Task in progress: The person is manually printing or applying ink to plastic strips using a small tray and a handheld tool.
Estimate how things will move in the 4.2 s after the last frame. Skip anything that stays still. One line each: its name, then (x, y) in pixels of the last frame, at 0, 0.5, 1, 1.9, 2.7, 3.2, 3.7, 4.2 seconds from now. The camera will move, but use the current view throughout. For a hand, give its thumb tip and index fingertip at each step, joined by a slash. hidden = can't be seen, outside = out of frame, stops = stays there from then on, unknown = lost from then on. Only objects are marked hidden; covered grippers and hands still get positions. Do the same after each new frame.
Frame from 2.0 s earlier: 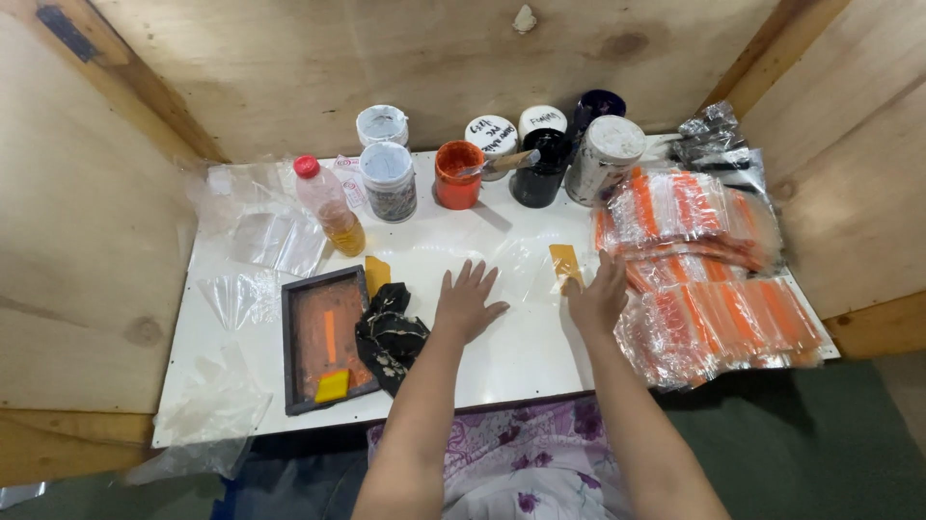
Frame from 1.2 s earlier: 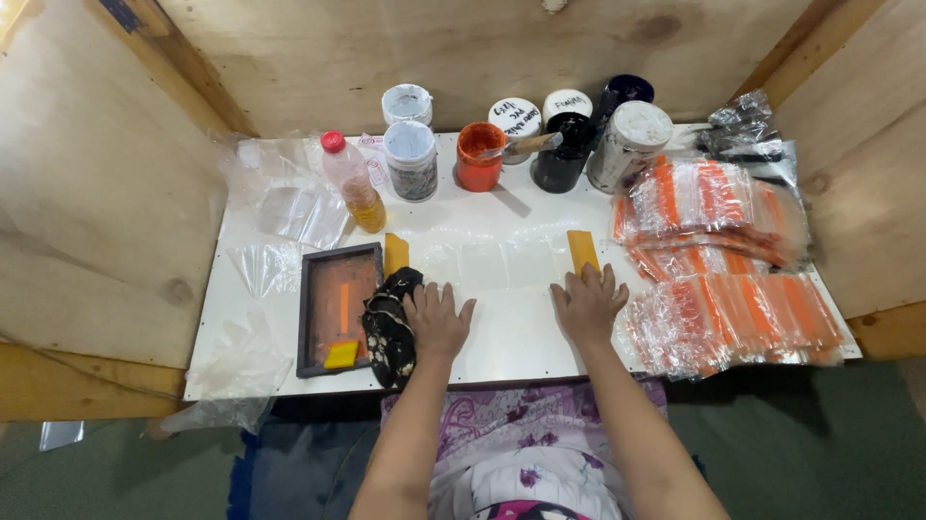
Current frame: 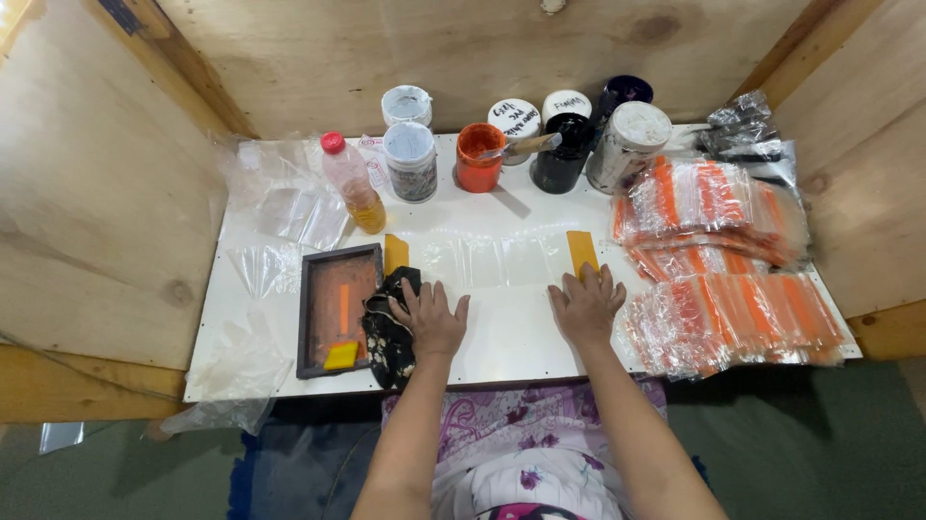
black patterned cloth: (391, 328) (395, 337) (404, 356) (400, 346) (400, 349) (465, 359) (474, 363) (474, 363)
left hand: (467, 297)/(439, 285) (456, 305)/(434, 288) (490, 301)/(475, 290) (468, 301)/(445, 292) (460, 302)/(437, 292) (520, 322)/(506, 317) (449, 289)/(434, 273) (463, 278)/(440, 266)
right hand: (554, 287)/(565, 281) (554, 287)/(567, 278) (554, 288)/(567, 281) (555, 289)/(566, 281) (556, 285)/(574, 276) (556, 285)/(572, 274) (571, 273)/(578, 266) (565, 261)/(566, 253)

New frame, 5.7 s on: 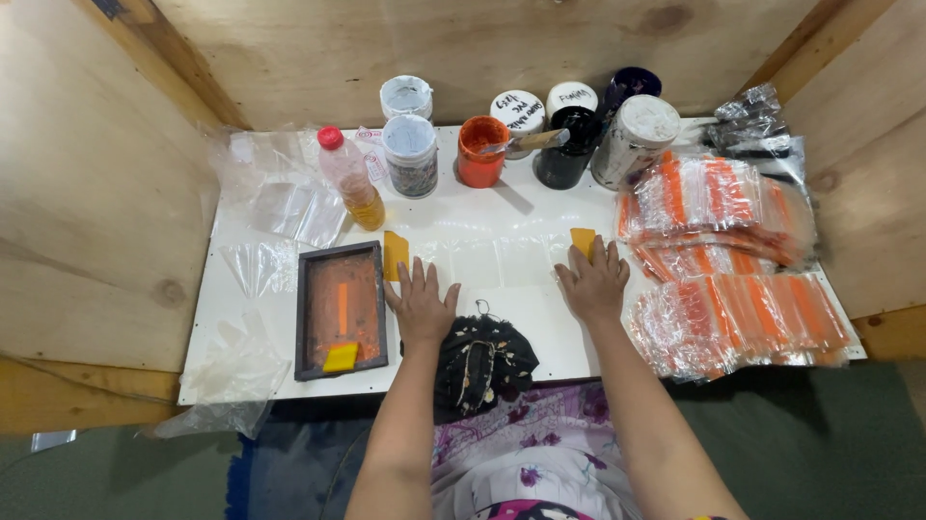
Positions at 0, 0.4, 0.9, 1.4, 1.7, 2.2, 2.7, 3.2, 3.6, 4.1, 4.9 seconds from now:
dark-framed screen printing tray: (342, 309) (342, 309) (342, 309) (342, 309) (342, 309) (351, 309) (515, 267) (575, 265) stops
yellow squeegee: (340, 357) (340, 357) (340, 357) (340, 357) (340, 357) (340, 357) (527, 320) (583, 309) stops
left hand: (459, 284)/(432, 268) (454, 283)/(429, 269) (453, 283)/(428, 270) (456, 286)/(434, 271) (365, 285)/(349, 274) (314, 337)/(311, 335) (487, 302)/(474, 289) (553, 331)/(537, 275) (549, 327)/(534, 280) (550, 323)/(534, 280) (555, 314)/(539, 283)
right hand: (560, 264)/(572, 252) (562, 265)/(572, 256) (564, 264)/(575, 260) (568, 264)/(579, 255) (490, 269)/(496, 267) (382, 333)/(389, 307) (568, 291)/(563, 279) (625, 285)/(622, 276) (618, 284)/(615, 277) (614, 285)/(612, 280) (609, 285)/(608, 287)

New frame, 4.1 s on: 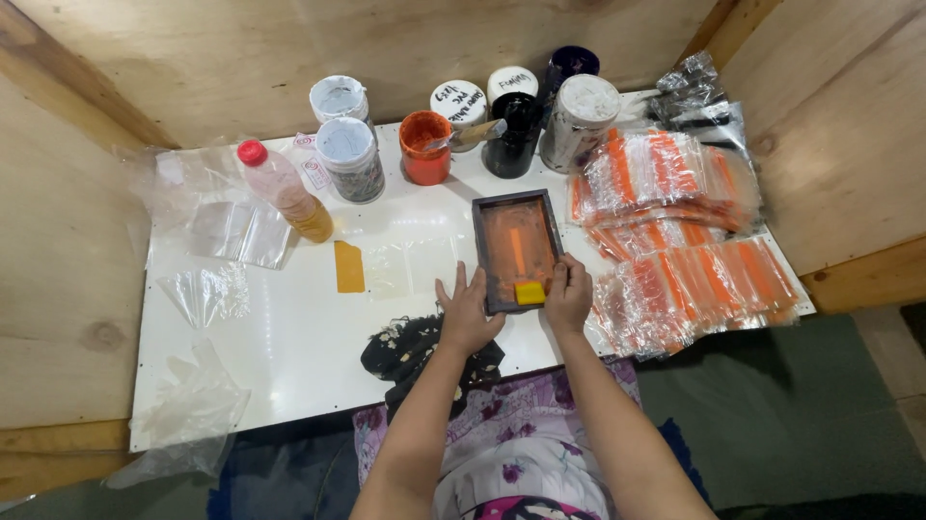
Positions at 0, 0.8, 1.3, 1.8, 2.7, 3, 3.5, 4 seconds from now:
yellow squeegee: (530, 292) (530, 294) (526, 291) (528, 291) (524, 295) (535, 274) (532, 290) (534, 246)
left hand: (502, 313)/(484, 270) (504, 304)/(488, 273) (491, 299)/(486, 273) (488, 296)/(488, 273) (508, 300)/(492, 277) (511, 301)/(492, 280) (512, 301)/(493, 279) (488, 274)/(488, 251)
right hand: (563, 266)/(560, 261) (559, 267)/(559, 269) (551, 266)/(559, 261) (553, 264)/(558, 260) (525, 306)/(524, 295) (542, 270)/(541, 269) (546, 290)/(549, 299) (541, 245)/(539, 236)

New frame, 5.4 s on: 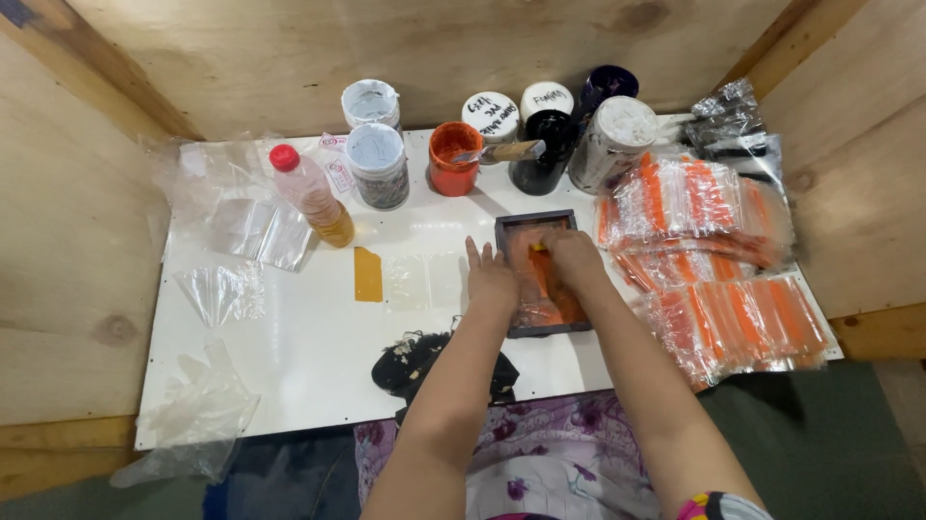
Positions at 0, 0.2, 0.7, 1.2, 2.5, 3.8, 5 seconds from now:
yellow squeegee: (538, 254) (537, 258) (538, 280) (543, 306) (549, 291) (544, 306) (545, 313)
left hand: (518, 276)/(507, 268) (522, 276)/(509, 269) (515, 301)/(507, 270) (508, 295)/(507, 270) (501, 289)/(508, 268) (507, 288)/(510, 267) (515, 297)/(507, 270)
right hand: (548, 260)/(544, 250) (552, 262)/(546, 258) (555, 296)/(550, 284) (567, 314)/(559, 315) (565, 289)/(559, 293) (563, 310)/(558, 316) (567, 316)/(566, 324)

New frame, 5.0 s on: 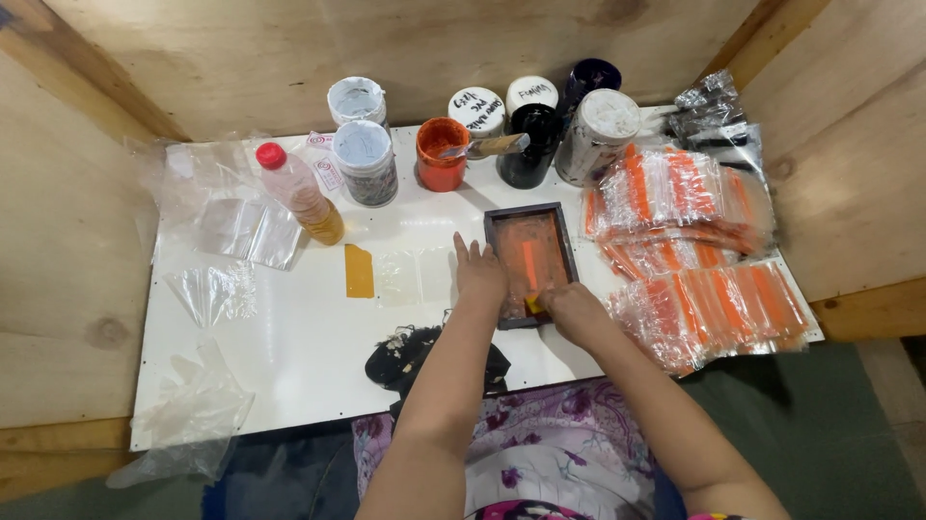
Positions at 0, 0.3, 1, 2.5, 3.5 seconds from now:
yellow squeegee: (534, 303) (535, 250) (522, 253) (544, 255) (549, 290)
left hand: (503, 288)/(495, 261) (498, 289)/(496, 265) (502, 290)/(497, 264) (496, 290)/(498, 268) (497, 316)/(496, 272)
right hand: (555, 305)/(554, 314) (547, 246)/(541, 241) (537, 258)/(532, 255) (560, 255)/(554, 255) (559, 289)/(549, 281)

